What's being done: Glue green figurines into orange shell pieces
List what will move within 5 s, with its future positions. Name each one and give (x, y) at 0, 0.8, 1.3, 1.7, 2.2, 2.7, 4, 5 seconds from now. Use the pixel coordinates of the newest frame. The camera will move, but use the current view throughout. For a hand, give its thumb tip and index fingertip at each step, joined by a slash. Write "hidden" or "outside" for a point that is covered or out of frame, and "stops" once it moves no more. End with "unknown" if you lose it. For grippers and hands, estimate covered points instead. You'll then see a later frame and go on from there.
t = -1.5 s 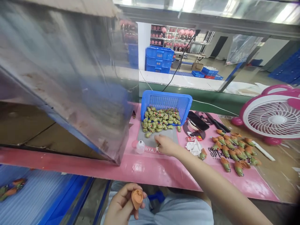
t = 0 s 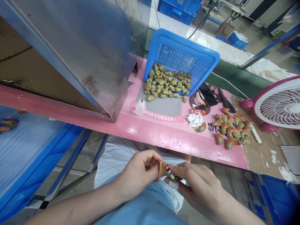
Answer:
orange shell piece: (161, 169) (161, 167) (164, 174) (163, 174) (162, 172) (162, 168) (165, 157) (165, 155)
green figurine: (170, 173) (172, 169) (175, 177) (175, 177) (173, 176) (173, 170) (176, 166) (175, 165)
left hand: (164, 168)/(166, 168) (161, 153)/(162, 173) (164, 159)/(163, 181) (164, 161)/(163, 183) (161, 160)/(163, 177) (163, 154)/(165, 173) (169, 164)/(171, 150) (169, 162)/(171, 152)
right hand: (175, 178)/(169, 171) (172, 175)/(173, 166) (174, 184)/(176, 173) (174, 184)/(175, 173) (173, 181)/(174, 171) (173, 175)/(173, 166) (175, 174)/(177, 165) (174, 172)/(176, 165)

